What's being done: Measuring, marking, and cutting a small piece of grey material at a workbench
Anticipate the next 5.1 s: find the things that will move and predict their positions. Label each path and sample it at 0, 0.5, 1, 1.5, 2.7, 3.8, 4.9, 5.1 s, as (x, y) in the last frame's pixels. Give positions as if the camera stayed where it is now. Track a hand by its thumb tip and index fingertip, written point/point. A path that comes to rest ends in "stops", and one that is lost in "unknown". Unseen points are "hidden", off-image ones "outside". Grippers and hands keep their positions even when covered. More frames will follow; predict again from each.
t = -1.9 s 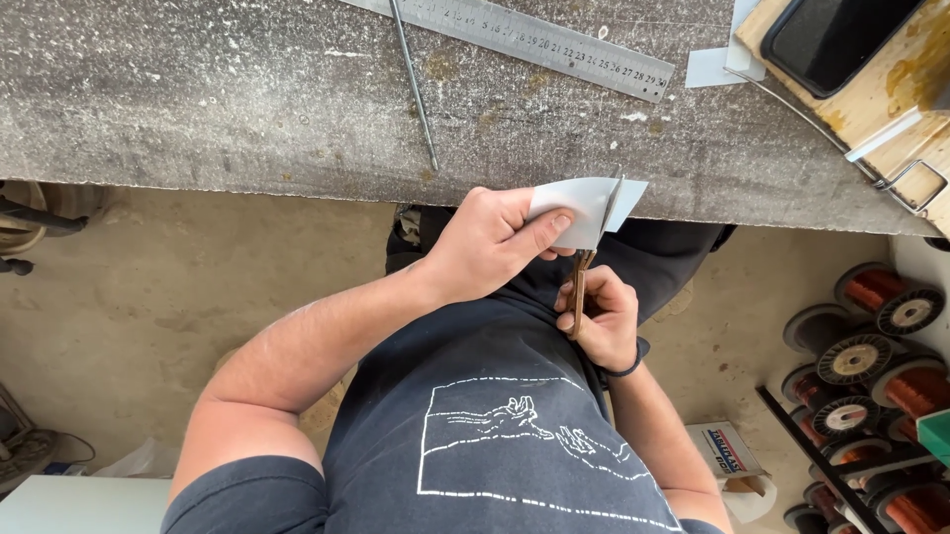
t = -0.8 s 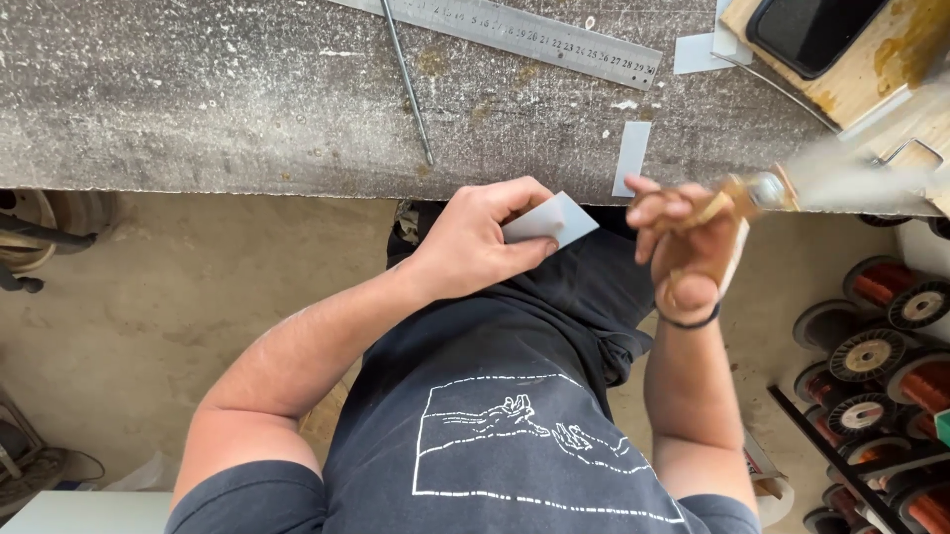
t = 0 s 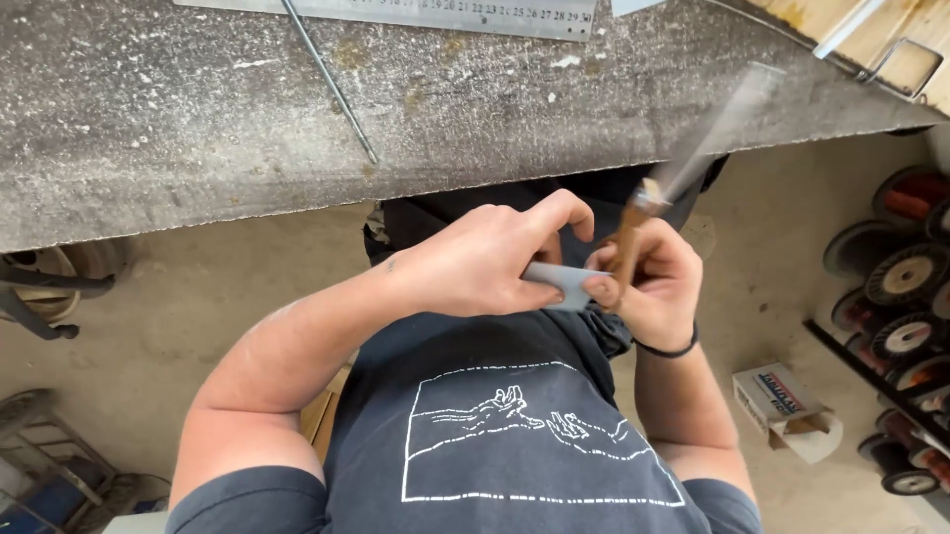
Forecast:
small grey plastic sheet: (564, 283) (566, 238) (548, 172) (544, 170) (540, 169) stops
large copper-handled scissors: (650, 194) (678, 188) (587, 235) (573, 240) stops
left hand: (554, 293)/(584, 236) (586, 267)/(598, 219) (561, 190)/(567, 217) (548, 191)/(559, 188) (536, 190)/(544, 167) (531, 185)/(541, 165) stops
right hand: (579, 284)/(614, 260) (584, 255)/(616, 234) (568, 330)/(570, 273) (557, 332)/(557, 272) (557, 332)/(557, 267) (549, 321)/(554, 271) (547, 310)/(556, 274) (546, 309)/(556, 273)

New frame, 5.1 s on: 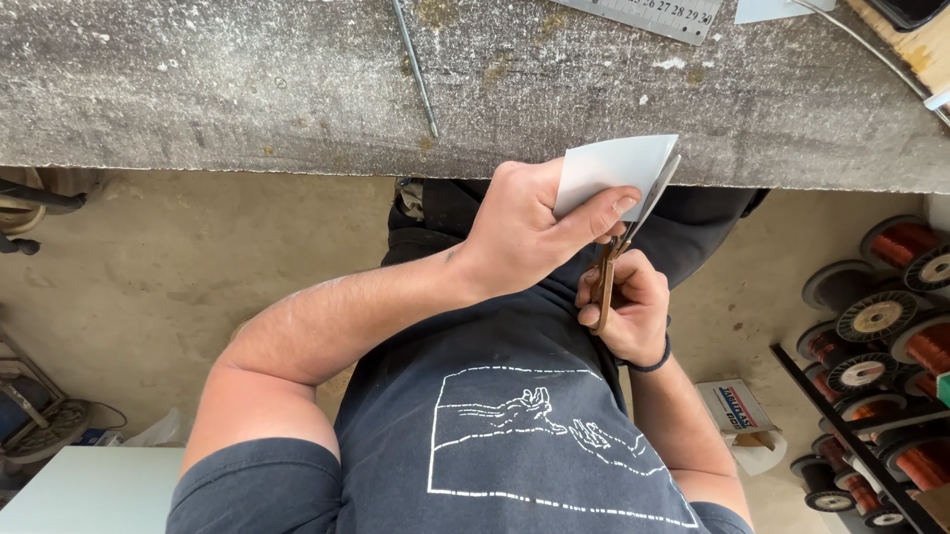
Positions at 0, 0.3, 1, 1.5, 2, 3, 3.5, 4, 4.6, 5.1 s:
small grey plastic sheet: (615, 169) (612, 171) (612, 192) (612, 193) (604, 198) (530, 15) (530, 15) (526, 93) (518, 88) (518, 88)
large copper-handled scissors: (617, 245) (618, 244) (622, 247) (621, 248) (653, 233) (786, 124) (786, 130) (781, 86) (735, 55) (735, 55)
steel ruler: (647, 13) (647, 13) (647, 13) (647, 13) (647, 13) (647, 13) (647, 13) (647, 13) outside outside
left hand: (608, 193)/(622, 175) (608, 197)/(622, 179) (615, 212)/(623, 213) (616, 215)/(626, 213) (610, 218)/(614, 223) (588, 187)/(622, 173) (686, 279)/(686, 289) (561, 205)/(553, 118) (339, 96)/(330, 62) (465, 126)/(468, 96)
right hand: (582, 318)/(593, 281) (580, 315)/(592, 279) (586, 321)/(594, 282) (582, 316)/(594, 283) (609, 325)/(612, 282) (706, 188)/(747, 197) (723, 198)/(758, 200) (709, 178)/(728, 168) (573, 118)/(619, 48) (586, 175)/(628, 129)

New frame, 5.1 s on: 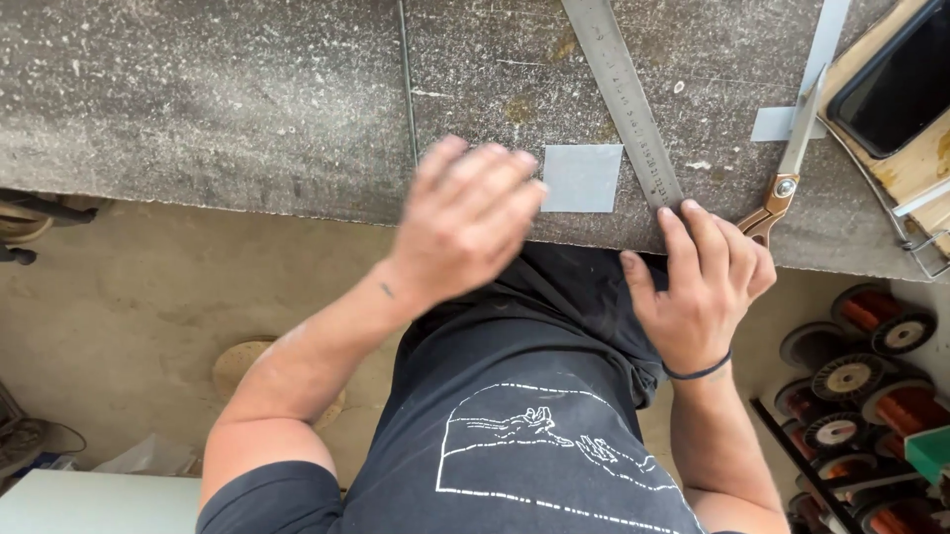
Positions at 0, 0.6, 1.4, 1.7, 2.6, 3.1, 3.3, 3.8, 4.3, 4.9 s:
small grey plastic sheet: (580, 178) (518, 164) (525, 149) (489, 121) (464, 99) (458, 113) stops
steel ruler: (613, 71) (628, 158) (604, 182) (608, 159) (595, 85) (579, 82) (573, 86) (566, 96) (561, 84) (558, 77)
left hand: (538, 204)/(544, 182) (539, 234)/(515, 185) (516, 224)/(526, 168) (498, 213)/(505, 139) (446, 174)/(459, 97) (442, 183)/(459, 102) (441, 179)/(458, 103) (430, 166)/(440, 96) (433, 179)/(437, 114) (430, 170)/(445, 107)
right hand: (628, 248)/(664, 215) (608, 292)/(644, 263) (702, 265)/(692, 231) (726, 246)/(708, 201) (516, 156)/(567, 119) (494, 165)/(538, 112) (506, 147)/(537, 111) (530, 117)/(553, 101) (529, 105)/(538, 96) (525, 98)/(537, 90)

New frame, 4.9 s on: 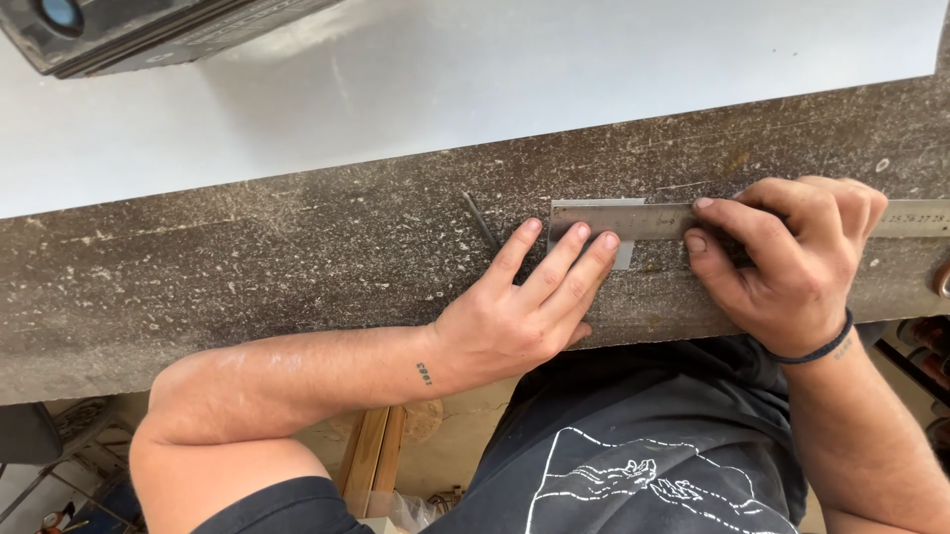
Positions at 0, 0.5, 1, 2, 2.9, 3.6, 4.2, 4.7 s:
steel ruler: (757, 221) (752, 219) (755, 220) (619, 225) (811, 232) (591, 212) (597, 215) (624, 219)
thin metal scribe rod: (482, 224) (482, 224) (482, 224) (525, 188) (768, 209) (735, 215) (731, 206) (774, 226)
left hand: (593, 311)/(610, 257) (594, 313)/(608, 253) (593, 302)/(605, 260) (604, 372)/(610, 259) (605, 355)/(608, 269) (594, 350)/(600, 270) (588, 354)/(602, 270) (601, 298)/(591, 269)
right hand: (692, 221)/(705, 209) (689, 222)/(701, 210) (687, 220)/(699, 212) (601, 145)/(631, 172) (611, 195)/(656, 193) (613, 180)/(657, 198) (614, 173)/(666, 193) (645, 182)/(702, 207)

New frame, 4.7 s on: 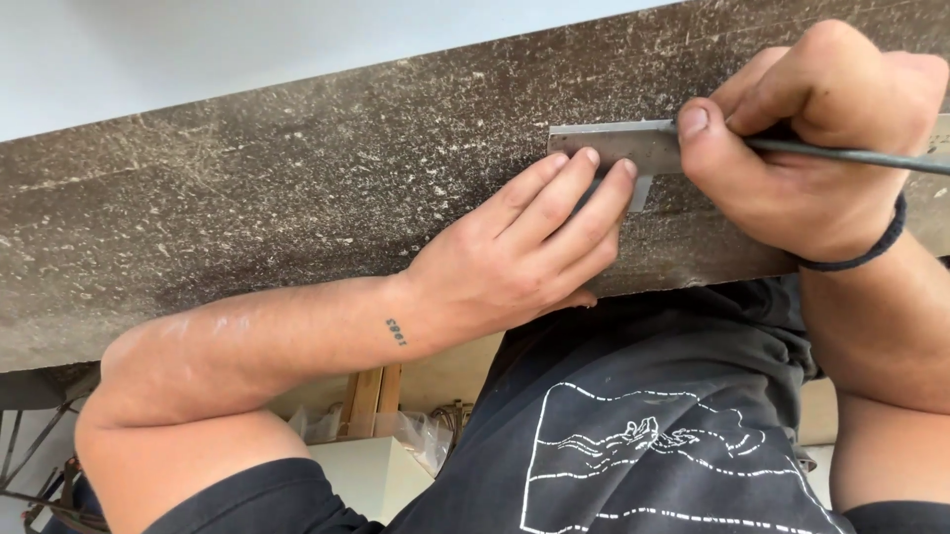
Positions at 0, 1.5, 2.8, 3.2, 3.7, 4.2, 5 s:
small grey plastic sheet: (603, 166) (603, 166) (627, 152) (631, 152) stops
steel ruler: (646, 150) (665, 150) (740, 168) (743, 169) (756, 166) stops
thin metal scribe rod: (839, 153) (822, 156) (709, 225) stops
left hand: (612, 252)/(601, 215) (604, 242)/(607, 202) (601, 173)/(616, 175) (604, 169)/(616, 174) (607, 175)/(604, 177) (606, 168)/(605, 175) (607, 161)/(604, 173)
right hand: (676, 97)/(752, 131) (718, 95)/(799, 160) (669, 201)/(658, 169) (665, 206)/(652, 170) (670, 226)/(656, 171) (668, 203)/(656, 169) (668, 227)/(661, 168)

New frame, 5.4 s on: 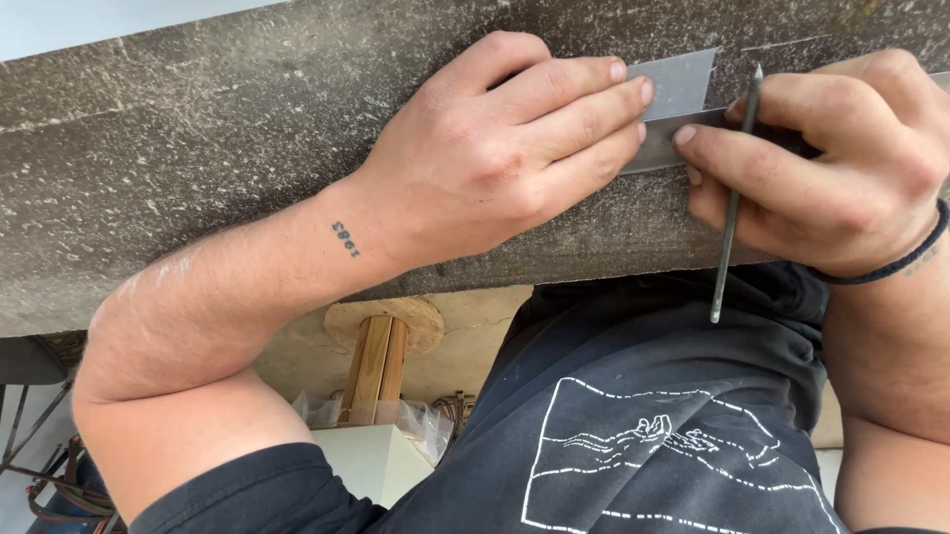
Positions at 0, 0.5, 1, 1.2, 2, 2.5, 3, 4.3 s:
steel ruler: (794, 128) (800, 128) (794, 122) (785, 116) (780, 113) (771, 114) (802, 116) (814, 104)
thin metal scribe rod: (735, 193) (735, 193) (745, 281) (733, 298) (720, 304) (716, 305) (747, 292) (759, 291)
left hand: (625, 117)/(629, 129) (633, 117)/(624, 134) (623, 140)/(618, 143) (626, 136)/(608, 143) (618, 128)/(591, 149) (620, 132)/(593, 154) (642, 133)/(606, 150) (638, 127)/(599, 155)
right hand: (691, 191)/(683, 133) (689, 166)/(682, 134) (669, 208)/(676, 194) (648, 223)/(703, 263) (641, 198)/(691, 238) (643, 205)/(677, 240) (684, 194)/(742, 271) (690, 197)/(730, 236)

